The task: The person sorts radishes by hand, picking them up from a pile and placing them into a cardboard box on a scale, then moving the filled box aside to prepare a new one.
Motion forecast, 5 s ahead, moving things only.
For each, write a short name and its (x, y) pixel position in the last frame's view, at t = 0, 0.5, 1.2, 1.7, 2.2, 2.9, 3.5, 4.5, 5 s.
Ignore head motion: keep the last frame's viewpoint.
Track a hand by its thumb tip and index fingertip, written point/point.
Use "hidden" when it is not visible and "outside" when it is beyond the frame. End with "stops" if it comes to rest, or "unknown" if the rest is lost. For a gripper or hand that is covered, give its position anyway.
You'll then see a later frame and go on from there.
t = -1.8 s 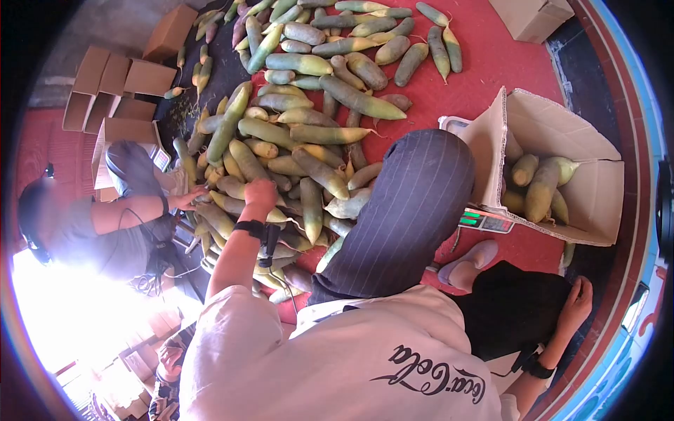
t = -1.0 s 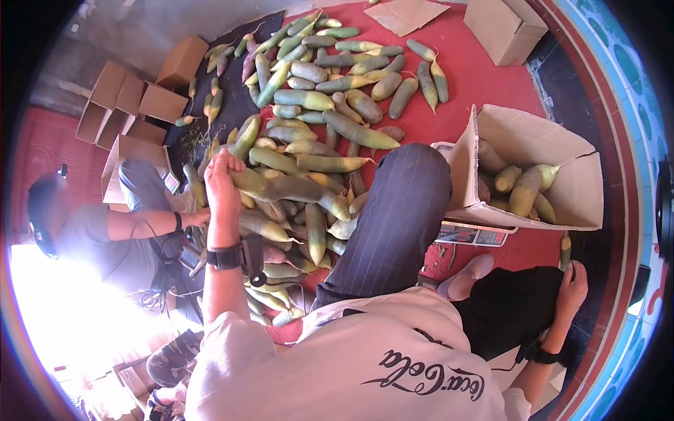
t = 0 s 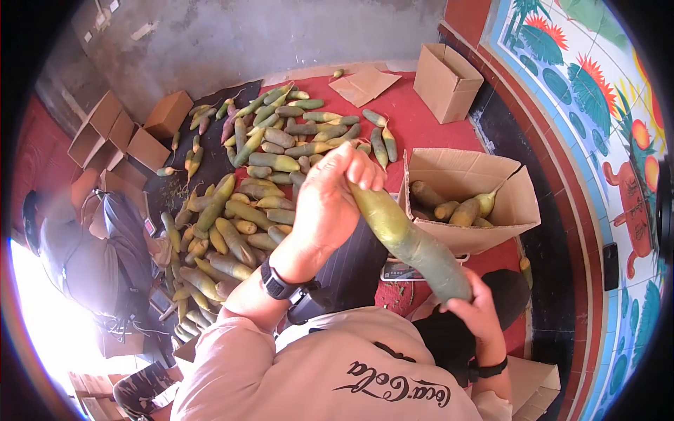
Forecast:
long curved green radish with yellow tip: (411, 240) (497, 199) (479, 201) (479, 203) (479, 204) (453, 186) stops
left hand: (343, 144)/(346, 179) (412, 224)/(411, 194) (416, 231)/(418, 208) (417, 231)/(419, 209) (417, 231)/(420, 209) (412, 230)/(415, 204) (282, 192)/(281, 184) (291, 250)/(296, 240) (288, 223)/(277, 232)
right hand: (448, 303)/(451, 268) (526, 235)/(534, 220) (509, 213)/(515, 196) (506, 195)/(512, 185) (517, 189)/(518, 188) (519, 229)/(519, 222) (519, 261)/(521, 256) stops

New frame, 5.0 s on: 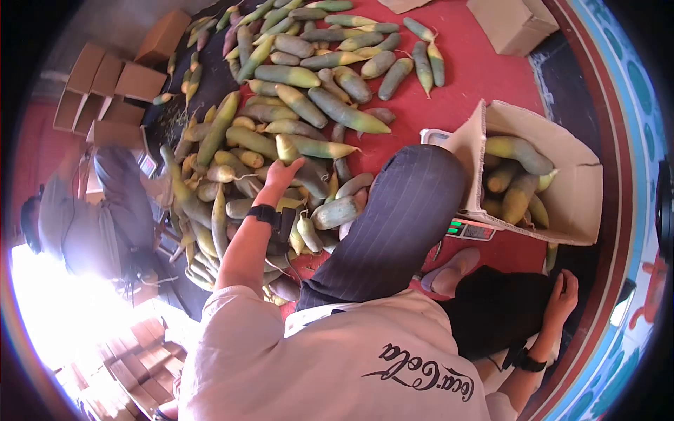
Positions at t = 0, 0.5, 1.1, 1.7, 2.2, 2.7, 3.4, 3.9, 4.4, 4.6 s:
small empty cardboard box: hidden (567, 332) (537, 323) (565, 278) (557, 272) (584, 213) (584, 133) (546, 80) stops
left hand: (302, 159)/(289, 166) (283, 205)/(271, 186) (315, 166)/(313, 151) (475, 214)/(473, 161) (477, 205)/(472, 156) (477, 198)/(475, 156) (482, 189)/(473, 151) (483, 183)/(472, 145) (482, 193)/(473, 151) (477, 195)/(474, 157)
right hand: (564, 276)/(565, 271) (562, 295)/(564, 292) (501, 328)/(503, 331) (526, 299)/(531, 298) (528, 308)/(533, 309) (567, 247)/(568, 243) (590, 180)/(591, 171) (575, 176)/(569, 170) (541, 329)/(545, 326) (505, 396)/(511, 398)

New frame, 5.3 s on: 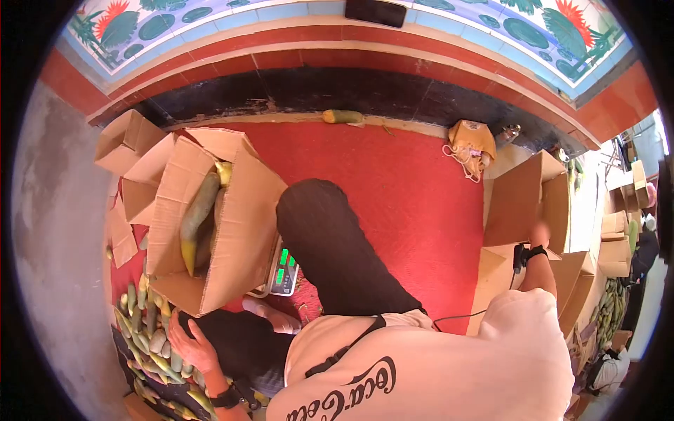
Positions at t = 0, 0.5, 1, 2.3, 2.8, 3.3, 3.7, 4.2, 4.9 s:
open brown cardboard box: (527, 200) (533, 206) (525, 210) (528, 219) stops
empty cardboard box: (572, 287) (572, 287) (572, 287) (558, 289) (541, 290) (623, 211) (481, 128) (400, 205) (405, 226)
large empty cardboard box with flaps: (493, 282) (493, 282) (493, 282) (493, 282) (493, 282) (493, 282) (493, 282) (493, 282) (479, 308)
left hand: (189, 321)/(175, 313) (188, 322)/(174, 315) (188, 320)/(174, 312) (183, 317)/(169, 308) (185, 322)/(172, 313) (187, 324)/(171, 312) (186, 331)/(170, 320) (186, 337)/(171, 326) (187, 331)/(173, 320)
right hand: (528, 225)/(535, 225) (529, 225)/(531, 227) (527, 241)/(530, 240) (540, 304)/(541, 309) (555, 289)/(555, 294) (611, 237)/(619, 238) (571, 187)/(574, 181) (466, 199)/(476, 193) (524, 251)/(533, 248)

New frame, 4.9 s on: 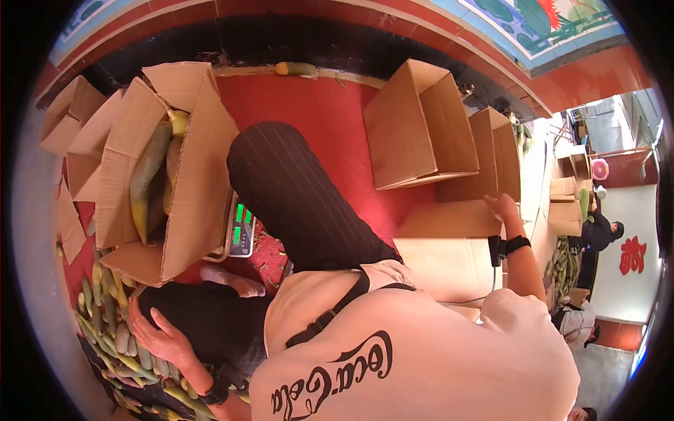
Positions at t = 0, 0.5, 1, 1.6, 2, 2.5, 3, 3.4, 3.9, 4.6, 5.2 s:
large empty cardboard box with flaps: (448, 248) (433, 229) (432, 237) (410, 218) (419, 221) (440, 219) (396, 197) (379, 152) (366, 85) (355, 85) (368, 90)
right hand: (486, 192)/(494, 191) (448, 201)/(451, 207) (442, 228)/(445, 230) (409, 241)/(422, 246) (437, 198)/(441, 206) (450, 197)/(454, 197) (419, 188)/(426, 186) (388, 122)/(394, 122) (347, 85)/(360, 88) (384, 117)/(385, 113) (409, 124)/(405, 118)

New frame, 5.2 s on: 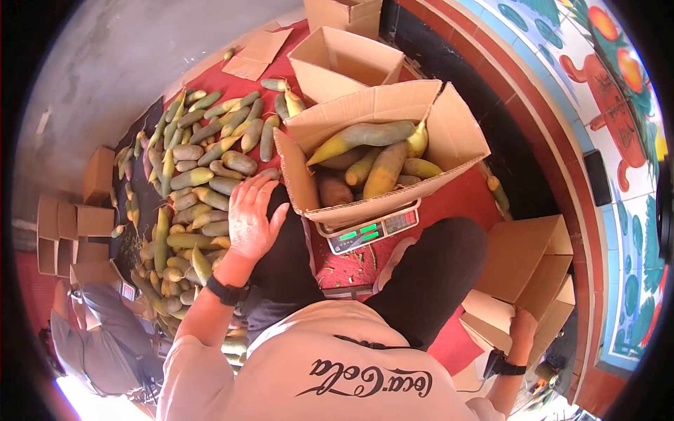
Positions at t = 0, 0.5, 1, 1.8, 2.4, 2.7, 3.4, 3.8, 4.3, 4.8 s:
large empty cardboard box with flaps: (521, 272) (516, 275) (511, 281) stops
right hand: (512, 319)/(515, 313) (499, 317)/(505, 315) (506, 270)/(512, 267) (526, 320)/(539, 321) (523, 310)/(532, 313) (525, 311)/(535, 311) (515, 204)/(517, 190) (434, 153)/(431, 137) (406, 146)/(400, 132) (350, 153)/(345, 147)

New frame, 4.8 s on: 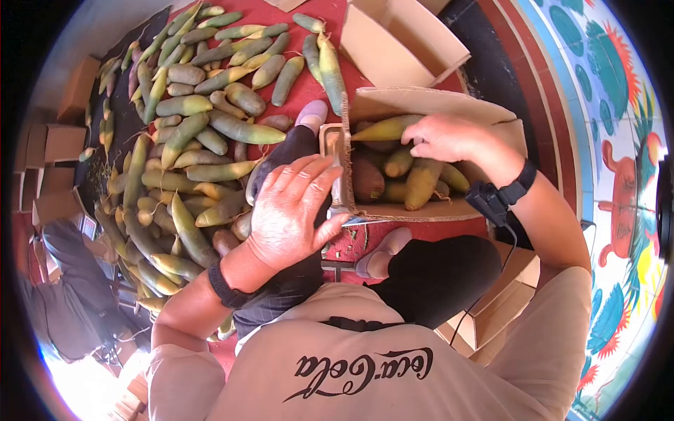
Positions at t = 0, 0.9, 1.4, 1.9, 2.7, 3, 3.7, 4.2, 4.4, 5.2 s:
long curved green radish with yellow tip: (394, 127) (394, 127) (394, 127) (394, 127) (394, 127) (394, 127) (394, 127) (394, 127) (403, 127) (442, 166)
short thick green radish: hidden (414, 157) (431, 152) (442, 267) hidden hidden hidden hidden hidden hidden
left hand: (349, 216)/(336, 170) (328, 209)/(314, 159) (337, 212)/(320, 165) (384, 293)/(393, 239) (203, 200)/(179, 187) (249, 189)/(230, 153) (341, 213)/(326, 154) (342, 212)/(322, 154) (334, 211)/(314, 152) (333, 208)/(322, 156)
right hand: (416, 154)/(409, 142) (396, 162)/(401, 160) (470, 181)/(460, 136) (500, 291)/(507, 232) (485, 252)/(484, 239) (506, 246)/(507, 234) (514, 227)/(519, 216) (432, 155)/(425, 130) (424, 141)/(414, 114) (528, 222)/(526, 211)

